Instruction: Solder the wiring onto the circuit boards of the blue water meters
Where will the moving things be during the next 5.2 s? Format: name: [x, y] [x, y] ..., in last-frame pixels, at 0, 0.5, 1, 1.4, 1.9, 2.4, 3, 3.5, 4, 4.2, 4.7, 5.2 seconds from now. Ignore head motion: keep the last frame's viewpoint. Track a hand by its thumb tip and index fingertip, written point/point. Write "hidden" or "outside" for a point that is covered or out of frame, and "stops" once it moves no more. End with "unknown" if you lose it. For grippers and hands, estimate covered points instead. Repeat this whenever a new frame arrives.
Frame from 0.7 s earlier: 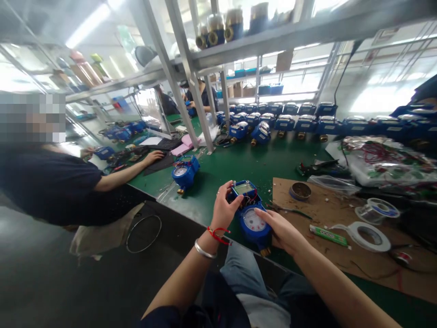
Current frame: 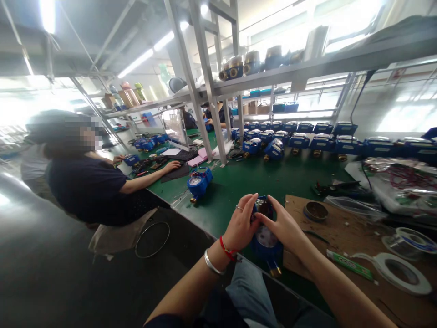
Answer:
blue water meter with open display module: [265, 230] [263, 225] [271, 224] [272, 224] [271, 226] [263, 230] [260, 231] [258, 232] [259, 233] [258, 232] [253, 232] [255, 230]
left hand: [257, 217]/[258, 195] [256, 219]/[249, 198] [261, 215]/[267, 212] [262, 214]/[268, 212] [258, 216]/[264, 214] [250, 220]/[257, 219] [248, 220]/[252, 219] [247, 220]/[246, 216] [248, 221]/[246, 215] [247, 222]/[243, 212] [246, 222]/[239, 205] [246, 220]/[239, 205]
right hand: [258, 212]/[268, 195] [258, 212]/[268, 194] [272, 210]/[276, 198] [275, 210]/[274, 204] [271, 209]/[276, 198] [261, 215]/[268, 196] [257, 218]/[266, 199] [253, 219]/[261, 199] [257, 218]/[262, 199] [256, 218]/[263, 199] [250, 217]/[261, 200] [248, 217]/[257, 200]

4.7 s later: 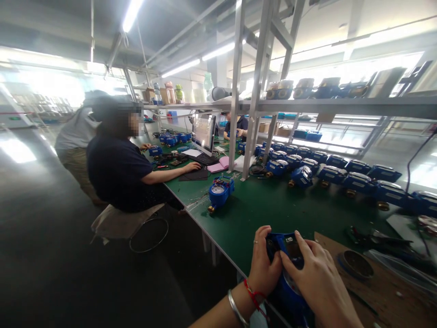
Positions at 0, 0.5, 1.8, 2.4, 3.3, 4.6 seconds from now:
right hand: [285, 252]/[297, 233] [282, 251]/[292, 232] [286, 248]/[300, 232] [288, 249]/[301, 233] [285, 250]/[301, 234] [307, 266]/[300, 256]

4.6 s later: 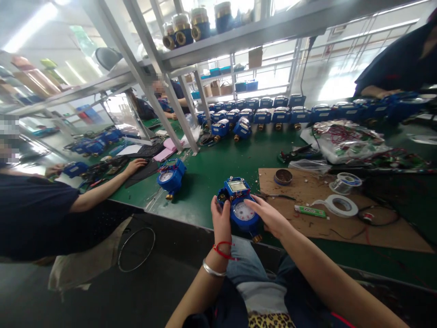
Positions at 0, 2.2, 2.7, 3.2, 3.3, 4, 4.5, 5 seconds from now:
blue water meter with open display module: [240, 206] [213, 135] [213, 139] [227, 172] [226, 179] [223, 197] stops
left hand: [227, 201]/[219, 194] [208, 134]/[209, 137] [210, 135]/[210, 138] [220, 176]/[221, 178] [221, 186]/[222, 188] [221, 215]/[214, 206] [246, 215]/[242, 204] [237, 214]/[238, 212]

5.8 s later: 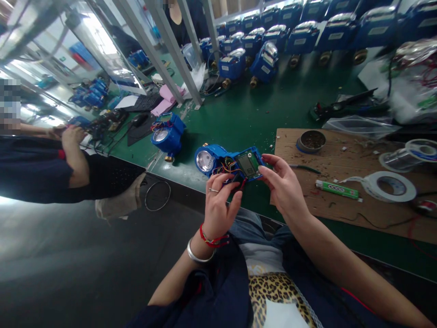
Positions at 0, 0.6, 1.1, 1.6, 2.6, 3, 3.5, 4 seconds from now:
left hand: [239, 193]/[241, 186] [223, 175]/[223, 165] [238, 187]/[241, 187] [240, 185]/[243, 184] [245, 189]/[244, 186] [241, 187]/[244, 182] [236, 187]/[238, 174] [234, 187]/[239, 173]

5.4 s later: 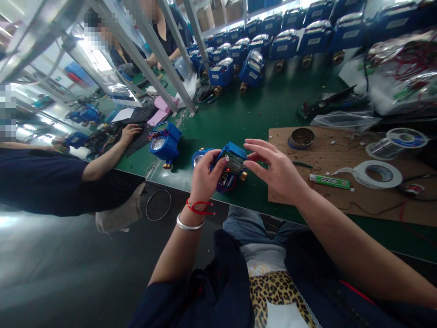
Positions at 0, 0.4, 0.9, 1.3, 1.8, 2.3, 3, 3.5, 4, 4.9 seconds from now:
dark-handled cutting pliers: [299, 164] [275, 167] [285, 162] [276, 174] [269, 181] [267, 172] [267, 167] [263, 167] [264, 164] [257, 167]
left hand: [226, 160]/[225, 154] [216, 161]/[216, 159] [219, 164]/[218, 163] [221, 163]/[220, 162] [223, 166]/[220, 164] [227, 164]/[225, 162] [227, 162]/[226, 159] [225, 157]/[225, 154] stops
right hand: [250, 162]/[244, 147] [280, 183]/[281, 163] [288, 166]/[280, 161] [284, 177]/[280, 180] [270, 195]/[275, 173] [278, 183]/[268, 164] [281, 176]/[268, 159] [283, 167]/[258, 159] [286, 163]/[261, 155] [274, 171]/[260, 162]

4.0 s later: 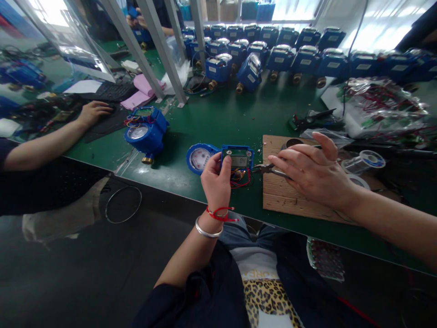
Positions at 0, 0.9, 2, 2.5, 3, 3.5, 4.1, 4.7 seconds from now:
dark-handled cutting pliers: [270, 170] [263, 173] [270, 169] [264, 166] [271, 170] [286, 167] [277, 178] [309, 175]
left hand: [229, 157]/[227, 154] [229, 158]/[226, 155] [233, 162]/[229, 160] [241, 163]/[235, 159] [236, 162]/[232, 160] [233, 161]/[229, 161] [232, 162]/[228, 156] [233, 167]/[227, 150]
right hand: [290, 171]/[268, 160] [279, 178]/[264, 167] [281, 179]/[273, 166] [280, 175]/[278, 177] [280, 177]/[272, 168] [296, 179]/[285, 165] [274, 186]/[274, 170] [257, 170]/[254, 148]

